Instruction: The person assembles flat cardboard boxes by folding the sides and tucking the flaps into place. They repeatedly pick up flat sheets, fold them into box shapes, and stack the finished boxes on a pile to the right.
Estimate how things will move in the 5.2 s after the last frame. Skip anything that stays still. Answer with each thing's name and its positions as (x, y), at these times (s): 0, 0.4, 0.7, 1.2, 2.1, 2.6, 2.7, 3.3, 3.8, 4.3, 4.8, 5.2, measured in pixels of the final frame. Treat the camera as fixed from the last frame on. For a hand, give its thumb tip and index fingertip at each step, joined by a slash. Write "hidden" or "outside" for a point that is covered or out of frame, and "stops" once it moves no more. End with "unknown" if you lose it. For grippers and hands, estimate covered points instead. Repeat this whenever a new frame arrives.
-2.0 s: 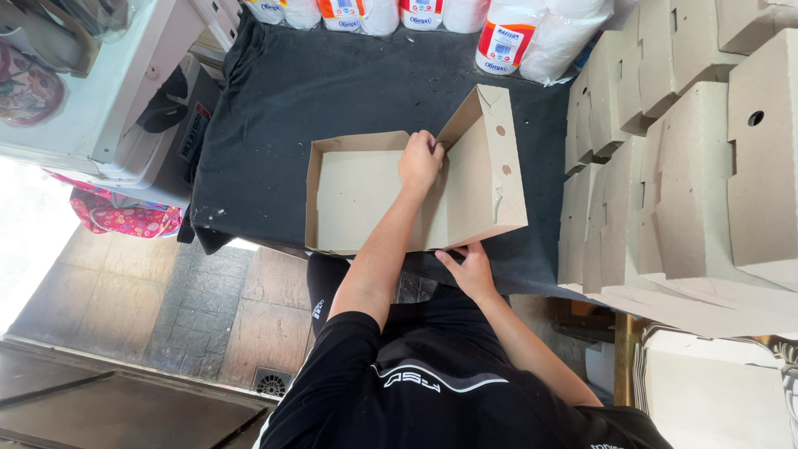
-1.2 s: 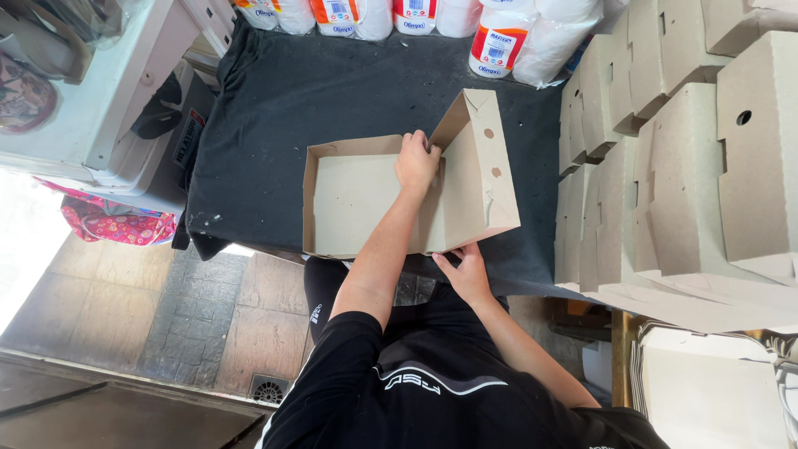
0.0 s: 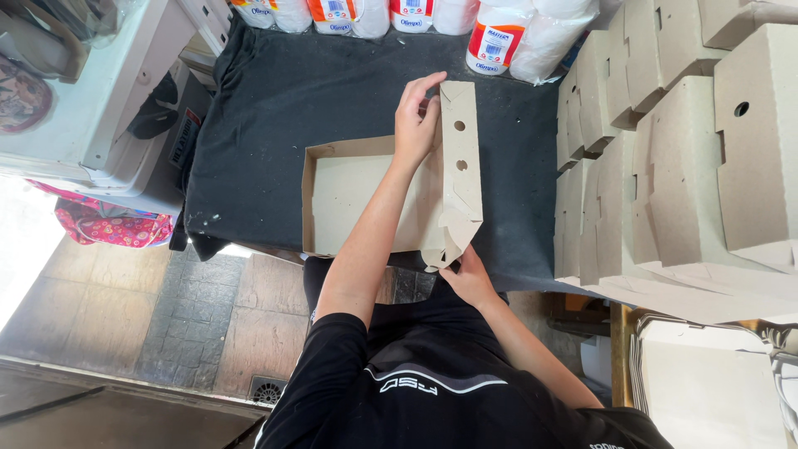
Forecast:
brown cardboard clamshell box: (418, 197) (414, 197) (418, 196) (424, 189) (418, 180) stops
left hand: (433, 97)/(445, 75) (424, 79)/(436, 74) (432, 85)/(427, 56) (431, 160)/(437, 150) (305, 255)/(317, 251) (340, 262)/(337, 262) (337, 259)/(337, 260) (340, 255)/(344, 256) (339, 251)/(338, 251) (328, 201)/(324, 189) (310, 159)/(308, 150) (311, 158)/(312, 158)
right hand: (437, 265)/(443, 238) (454, 270)/(450, 250) (455, 264)/(450, 249) (460, 249)/(463, 227) (409, 260)/(405, 257) (376, 264)/(369, 256) (378, 262)/(370, 255) (381, 247)/(375, 239) (383, 220)/(379, 214) (383, 226)/(379, 220) (388, 214)/(384, 215) (388, 213)/(383, 214)

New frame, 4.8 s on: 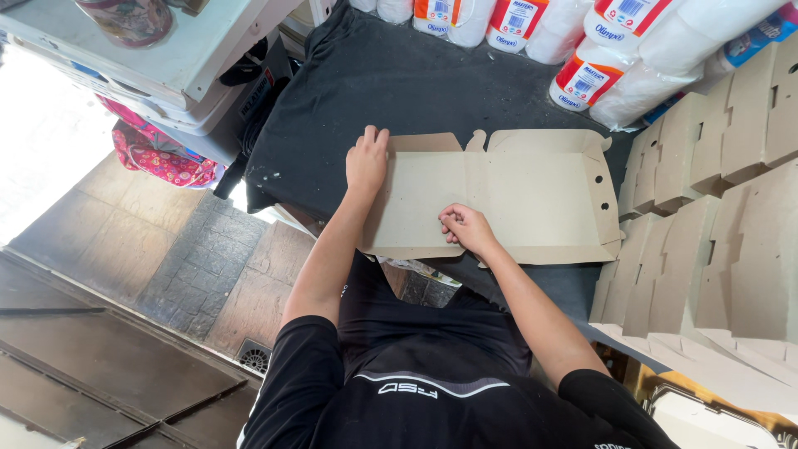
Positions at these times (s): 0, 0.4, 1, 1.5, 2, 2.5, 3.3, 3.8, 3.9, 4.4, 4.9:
brown cardboard clamshell box: (476, 193) (477, 193) (477, 192) (476, 193) (475, 194) (475, 191) (441, 160) stops
left hand: (380, 147)/(382, 139) (381, 147)/(383, 147) (380, 143)/(376, 140) (358, 164)/(345, 132) (427, 263)/(432, 225) (400, 244)/(424, 234) (348, 195)/(359, 174) (460, 236)/(451, 210) (457, 238)/(448, 211) (456, 238)/(448, 211) (541, 265)/(555, 243)
right hand: (444, 219)/(439, 219) (444, 218)/(439, 218) (444, 218)/(438, 216) (444, 218)/(438, 216) (445, 226)/(440, 221) (444, 267)/(441, 247) (485, 250)/(500, 231) (495, 247)/(509, 228) (495, 247)/(509, 228) (496, 249)/(509, 231) (562, 264)/(579, 244)

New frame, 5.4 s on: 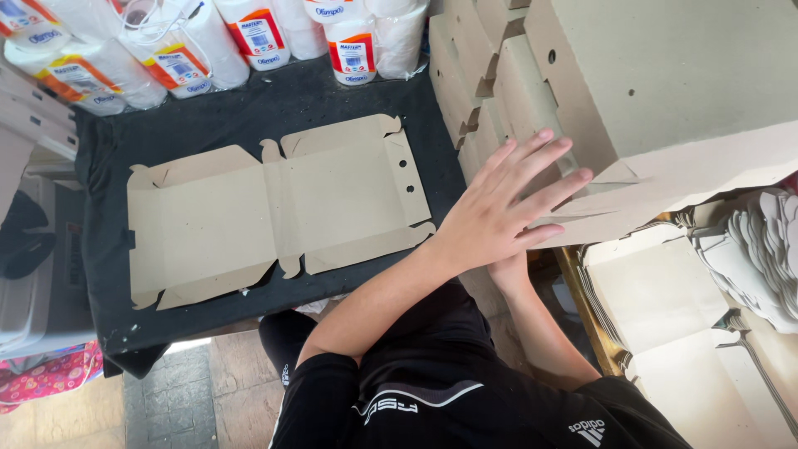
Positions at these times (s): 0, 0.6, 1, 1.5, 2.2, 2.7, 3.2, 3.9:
brown cardboard clamshell box: (667, 87) (670, 92) (647, 101) (573, 116) (348, 176) (333, 205) (326, 197) (326, 189)
left hand: (571, 227)/(587, 174) (590, 204)/(634, 145) (598, 175)/(612, 166) (491, 248)/(478, 214) (347, 249)/(297, 242) (338, 259)/(295, 248) (307, 259)/(271, 254) (312, 264)/(272, 260)
right hand: (478, 225)/(482, 207) (482, 231)/(478, 228) (480, 236)/(473, 236) (459, 233)/(461, 210) (362, 258)/(352, 223) (335, 281)/(334, 239) (366, 250)/(358, 228) (371, 260)/(367, 240)

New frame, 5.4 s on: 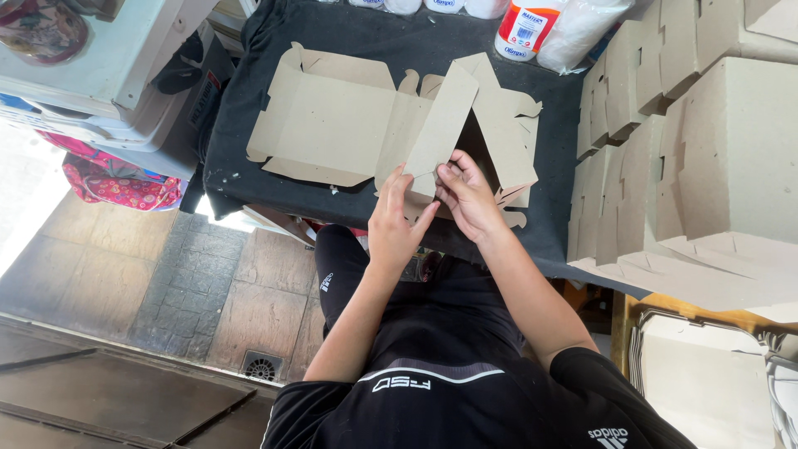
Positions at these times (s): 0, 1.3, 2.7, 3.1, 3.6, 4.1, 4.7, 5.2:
brown cardboard clamshell box: (471, 135) (472, 130) (471, 131) (464, 128) (468, 110) (475, 104) (461, 109) (421, 112)
left hand: (437, 201)/(411, 179) (439, 202)/(414, 176) (421, 221)/(383, 175) (413, 207)/(385, 186) (408, 191)/(382, 174) (416, 178)/(387, 159) (400, 184)/(369, 165) (352, 174)/(320, 161)
right hand: (441, 168)/(441, 157) (437, 170)/(443, 156) (438, 204)/(436, 188) (429, 216)/(426, 207) (426, 214)/(426, 212) (422, 205)/(422, 201) (414, 195)/(410, 185) (532, 157)/(557, 140)

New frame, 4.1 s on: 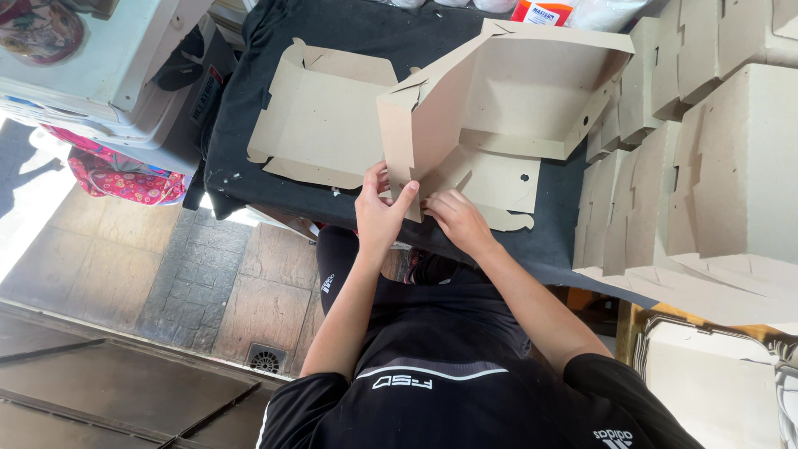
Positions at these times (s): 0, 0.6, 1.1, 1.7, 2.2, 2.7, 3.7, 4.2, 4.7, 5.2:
brown cardboard clamshell box: (480, 106) (465, 111) (423, 115) (440, 117) (448, 121) (428, 128) (427, 132) (424, 142) (424, 145) (424, 153)
left hand: (417, 183)/(388, 162) (401, 189)/(369, 168) (351, 179)/(318, 164) (400, 184)/(351, 145) (411, 169)/(366, 127) (339, 146)/(305, 128) (431, 194)/(438, 196) (433, 201)/(446, 204) (458, 204)/(472, 200) (507, 185)/(505, 192)
right hand: (424, 209)/(423, 204) (415, 200)/(411, 189) (539, 160)/(565, 143) (517, 179)/(534, 155) (511, 191)/(528, 165) (541, 167)/(552, 150) (534, 169)/(549, 150) (525, 170)/(541, 144) (520, 192)/(541, 153) (495, 211)/(528, 163)

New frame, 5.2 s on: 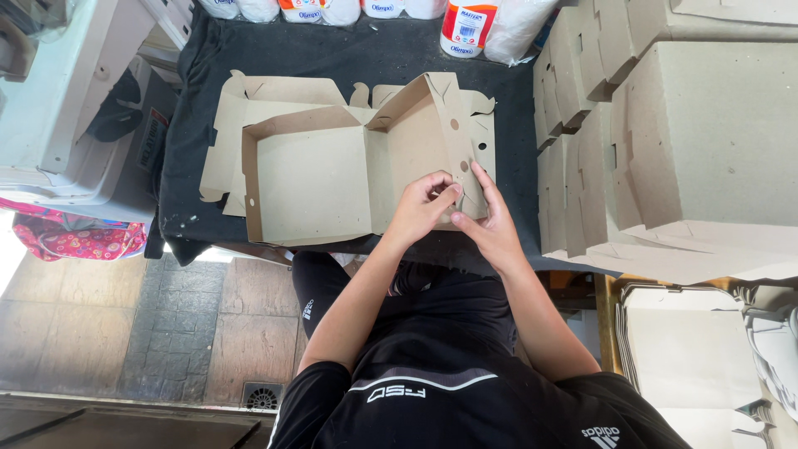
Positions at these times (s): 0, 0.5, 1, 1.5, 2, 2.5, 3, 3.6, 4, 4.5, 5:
brown cardboard clamshell box: (374, 168) (368, 174) (359, 184) (355, 182) (359, 183) (362, 185) (364, 185) (366, 186) (368, 186) (360, 185) (351, 176)
left hand: (460, 187)/(460, 194) (449, 170)/(448, 172) (414, 120)/(417, 129) (409, 123)/(413, 130) (359, 116)/(361, 114) (356, 131)/(355, 125) (357, 136)/(354, 128) (363, 129)/(339, 104) (383, 142)/(361, 103) (438, 209)/(431, 188) (390, 233)/(407, 220)
right hand: (453, 214)/(476, 163) (444, 220)/(464, 167) (430, 252)/(448, 189) (427, 258)/(443, 192) (424, 267)/(438, 194) (420, 270)/(433, 195) (417, 272)/(428, 197) (442, 253)/(452, 191) (477, 224)/(481, 183) (485, 217)/(493, 203) (476, 227)/(487, 208)

